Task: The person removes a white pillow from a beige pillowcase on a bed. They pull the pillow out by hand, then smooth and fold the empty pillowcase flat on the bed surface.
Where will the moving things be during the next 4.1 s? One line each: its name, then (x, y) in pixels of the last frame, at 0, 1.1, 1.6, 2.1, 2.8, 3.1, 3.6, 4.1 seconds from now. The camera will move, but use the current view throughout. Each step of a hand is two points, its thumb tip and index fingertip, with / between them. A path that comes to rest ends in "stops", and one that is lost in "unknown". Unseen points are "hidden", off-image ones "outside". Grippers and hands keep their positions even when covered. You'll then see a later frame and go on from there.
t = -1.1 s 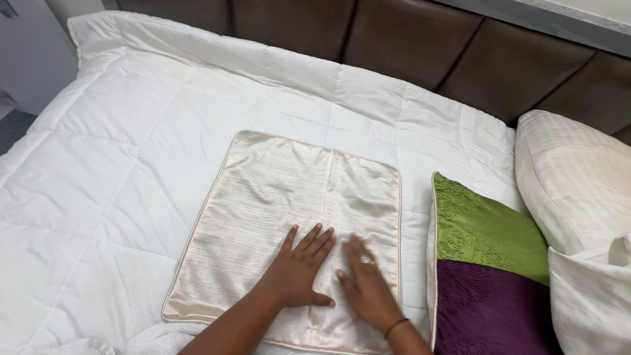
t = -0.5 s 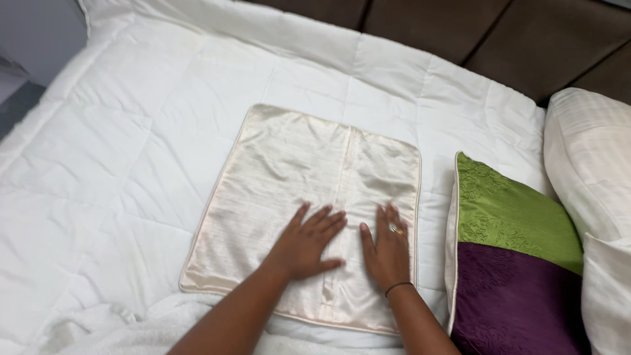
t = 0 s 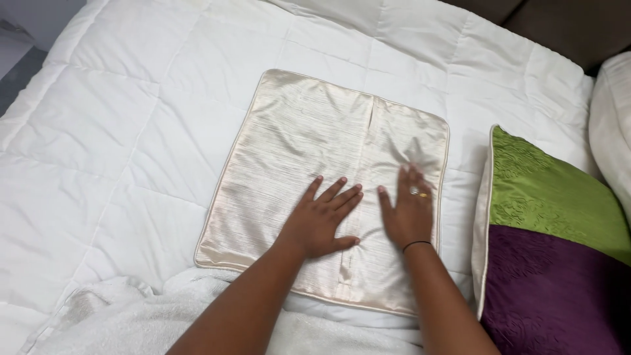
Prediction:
right hand: (380, 189)/(401, 165) (376, 158)/(389, 135) (388, 152)/(420, 131) (387, 141)/(408, 118) (394, 140)/(416, 120) (403, 150)/(427, 133) (389, 185)/(406, 165) (374, 202)/(394, 181)

